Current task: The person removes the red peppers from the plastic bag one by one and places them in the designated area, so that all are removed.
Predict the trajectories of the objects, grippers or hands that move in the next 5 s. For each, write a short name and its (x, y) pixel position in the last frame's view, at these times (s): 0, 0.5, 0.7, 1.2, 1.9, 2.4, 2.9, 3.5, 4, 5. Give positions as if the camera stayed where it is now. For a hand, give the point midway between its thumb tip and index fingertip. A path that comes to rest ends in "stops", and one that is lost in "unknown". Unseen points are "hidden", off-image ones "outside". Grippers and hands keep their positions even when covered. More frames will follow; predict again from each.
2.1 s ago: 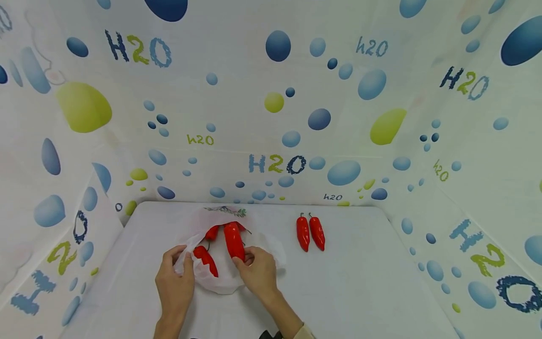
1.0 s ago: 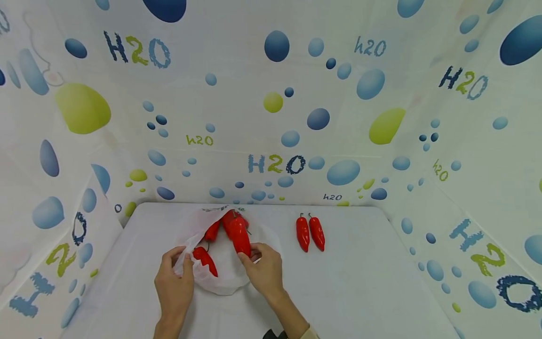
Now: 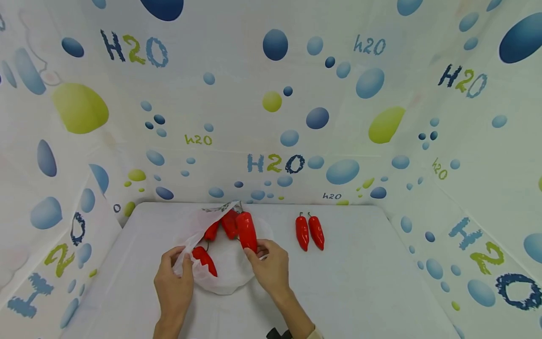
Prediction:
red pepper: (246, 232) (259, 228) (265, 227) (279, 227) (288, 230) (294, 230) (299, 230) (303, 230) stops
red pepper: (302, 233) (302, 233) (302, 233) (302, 233) (302, 233) (302, 233) (308, 228) (312, 228) (318, 228) (316, 228)
red pepper: (317, 232) (317, 232) (317, 232) (317, 232) (317, 232) (317, 232) (318, 231) (325, 231) stops
right hand: (242, 246) (253, 243) (259, 241) (272, 239) (280, 243) (286, 244) (290, 243) (295, 243) (301, 242) (307, 238)

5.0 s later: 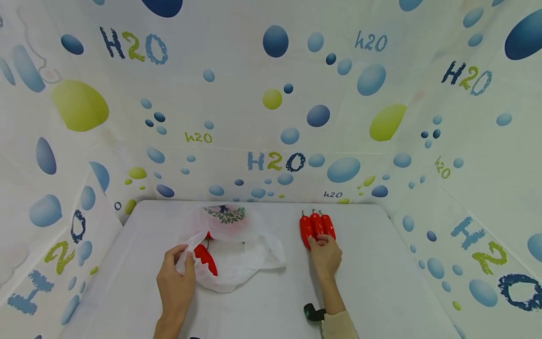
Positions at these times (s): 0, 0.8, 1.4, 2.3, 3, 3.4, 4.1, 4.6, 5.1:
right hand: (308, 237) (294, 227) (280, 230) (260, 237) (245, 246) (234, 252) (224, 260) (220, 263) (218, 265)

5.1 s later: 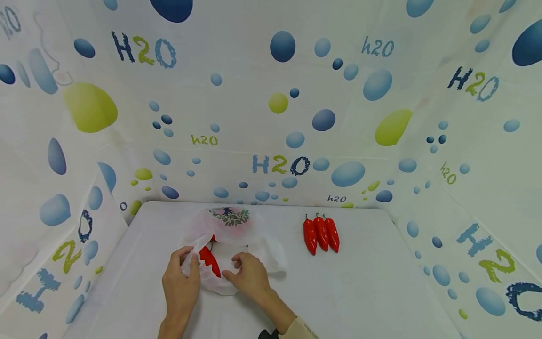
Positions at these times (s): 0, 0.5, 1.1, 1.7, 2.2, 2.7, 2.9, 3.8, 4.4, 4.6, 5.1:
red pepper: (210, 261) (210, 261) (210, 261) (209, 260) (209, 260) (212, 261) (213, 260) (220, 254) (226, 248) (228, 247) (234, 245)
white printed plastic bag: (230, 251) (230, 251) (230, 251) (230, 251) (231, 251) (231, 250) (232, 251) (233, 247) (238, 245) (240, 243) (223, 256)
right hand: (222, 267) (219, 268) (217, 269) (211, 272) (210, 275) (213, 272) (214, 270) (219, 262) (226, 258) (228, 257) (234, 255)

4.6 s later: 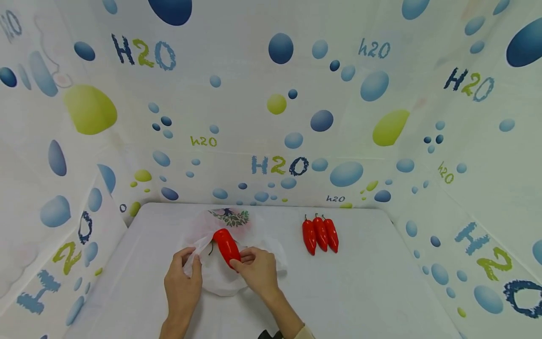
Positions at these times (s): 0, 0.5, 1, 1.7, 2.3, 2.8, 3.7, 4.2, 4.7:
red pepper: (228, 248) (234, 246) (240, 246) (251, 242) (259, 241) (265, 240) (277, 237) (284, 235) (289, 234)
white printed plastic bag: (240, 244) (223, 257) (226, 255) (229, 255) stops
right hand: (227, 257) (233, 256) (241, 255) (251, 252) (258, 251) (265, 249) (276, 247) (282, 244) (288, 243)

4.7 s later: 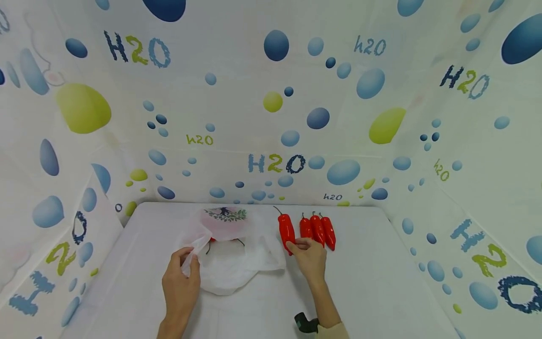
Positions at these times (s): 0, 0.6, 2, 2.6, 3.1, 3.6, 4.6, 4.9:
red pepper: (286, 233) (293, 234) (300, 233) (294, 232) stops
right hand: (285, 242) (289, 243) (297, 244) (299, 244) (287, 234) (254, 242) (233, 245) (231, 239)

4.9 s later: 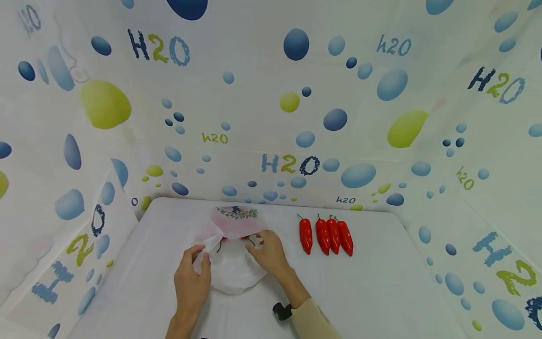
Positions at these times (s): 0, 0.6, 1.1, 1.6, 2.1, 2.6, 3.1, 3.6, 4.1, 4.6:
red pepper: hidden hidden hidden hidden hidden hidden hidden (260, 224) (263, 222) (272, 224)
right hand: (242, 239) (245, 225) (241, 220) (242, 218) (244, 222) (246, 222) (251, 223) (254, 220) (260, 222) (272, 228)

